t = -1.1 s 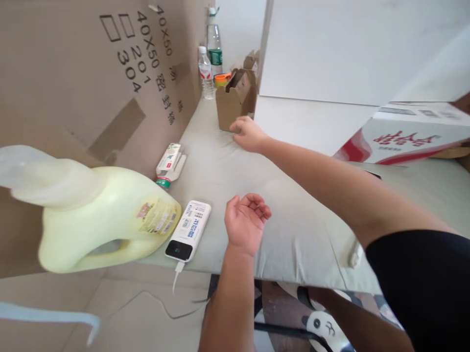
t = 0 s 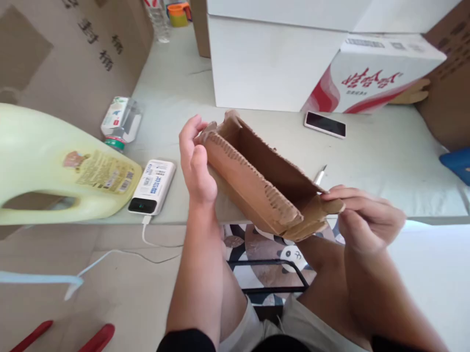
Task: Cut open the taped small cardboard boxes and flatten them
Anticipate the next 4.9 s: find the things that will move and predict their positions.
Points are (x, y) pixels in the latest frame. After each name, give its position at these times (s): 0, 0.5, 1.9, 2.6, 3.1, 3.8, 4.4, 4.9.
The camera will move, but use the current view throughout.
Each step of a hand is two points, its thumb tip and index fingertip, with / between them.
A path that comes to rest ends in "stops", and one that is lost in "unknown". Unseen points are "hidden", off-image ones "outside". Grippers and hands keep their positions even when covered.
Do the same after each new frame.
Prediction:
small brown cardboard box: (257, 181) (295, 164) (284, 152) (312, 137) (295, 155) (279, 158) stops
white utility knife: (320, 177) (320, 177) (320, 177) (320, 177) (320, 177) (326, 179) (337, 165) (357, 222)
left hand: (192, 137)/(199, 118) (236, 136)/(239, 137) (235, 136)/(242, 138) (267, 163)/(273, 172) (270, 150)/(258, 130) (267, 155)/(263, 149) (274, 154)/(267, 149) (274, 153)/(268, 150)
right hand: (336, 207)/(327, 212) (331, 201)/(333, 186) (349, 193)/(318, 165) (348, 199)/(337, 163) (333, 208)/(316, 191) (324, 182)/(317, 176) (325, 184)/(332, 178) (342, 242)/(348, 231)

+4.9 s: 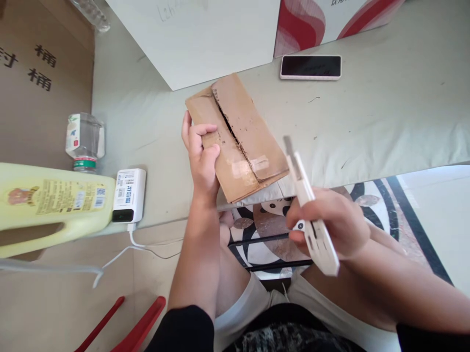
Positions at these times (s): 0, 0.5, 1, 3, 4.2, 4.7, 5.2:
small brown cardboard box: (236, 139) (238, 138) (239, 138) (235, 127) (239, 128) (232, 144) (217, 131)
white utility knife: (312, 210) (287, 221) (269, 230) (295, 148) stops
right hand: (287, 241)/(294, 227) (278, 238)/(265, 222) (262, 243)/(246, 241) (281, 164)/(281, 131) (307, 138)/(287, 145) (316, 141)/(290, 137) (314, 133)/(306, 125)

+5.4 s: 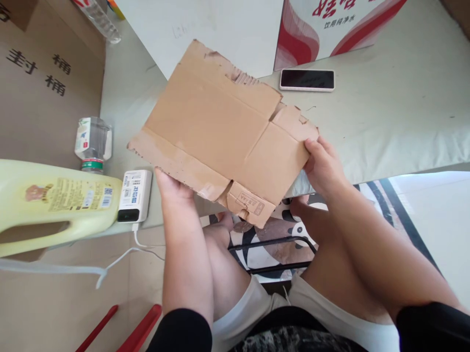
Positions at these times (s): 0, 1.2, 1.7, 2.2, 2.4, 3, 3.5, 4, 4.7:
small brown cardboard box: (222, 132) outside outside stops
left hand: (150, 135)/(182, 133) (146, 142)/(170, 133) (150, 136)/(173, 123) (143, 139)/(168, 131) (141, 143)/(163, 136) (217, 160)/(219, 161) (240, 179)/(237, 166) (240, 175)/(235, 164) (239, 176)/(232, 163)
right hand: (301, 140)/(299, 142) (419, 136)/(430, 144) outside/(466, 12) unknown

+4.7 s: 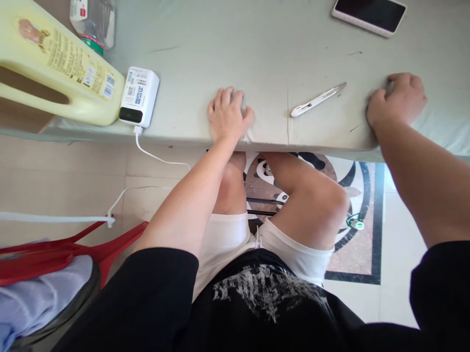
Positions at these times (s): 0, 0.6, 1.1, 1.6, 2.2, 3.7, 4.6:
left hand: (247, 107)/(244, 94) (244, 108)/(240, 97) (241, 109)/(238, 98) (242, 109)/(238, 99) (242, 109)/(239, 98) (238, 108)/(240, 99) (205, 59)/(211, 55)
right hand: (381, 90)/(391, 79) (376, 92)/(382, 82) (372, 89)/(374, 82) (373, 89)/(376, 82) (366, 78)/(371, 68) (235, 111)/(229, 102) (239, 90)/(238, 92)

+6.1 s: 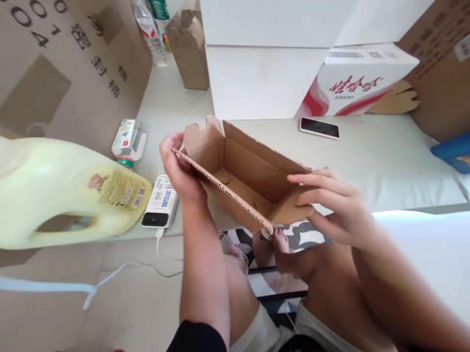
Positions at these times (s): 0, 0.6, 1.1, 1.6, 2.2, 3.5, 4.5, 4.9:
small brown cardboard box: (246, 181) (282, 192) (283, 190) (257, 133) (288, 148) (252, 164) (265, 163) (265, 163)
white utility knife: (315, 179) (315, 179) (315, 179) (315, 179) hidden (322, 175) (332, 199) (323, 198)
left hand: (163, 150)/(175, 140) (252, 153)/(252, 159) (258, 158)/(265, 152) (214, 157)/(224, 157) (257, 165)/(268, 181) (251, 159)/(253, 156) (259, 159)/(259, 154) (260, 160)/(258, 155)
right hand: (308, 202)/(298, 206) (334, 202)/(328, 187) unknown

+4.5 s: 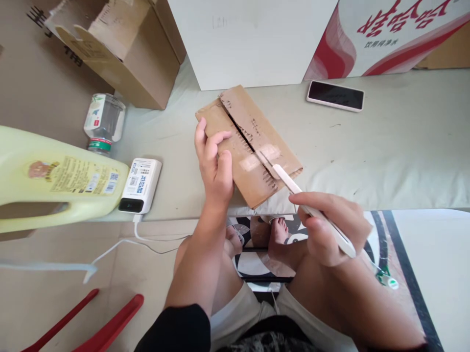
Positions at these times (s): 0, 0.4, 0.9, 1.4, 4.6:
small brown cardboard box: (250, 147) (250, 146) (247, 146) (237, 146) (225, 141)
white utility knife: (308, 205) (298, 203) (299, 164) (300, 145) hidden
left hand: (226, 145)/(231, 137) (227, 146)/(230, 138) (223, 150)/(226, 139) (205, 151)/(205, 136) (147, 132)/(171, 121)
right hand: (309, 220)/(288, 206) (297, 208)/(278, 202) unknown

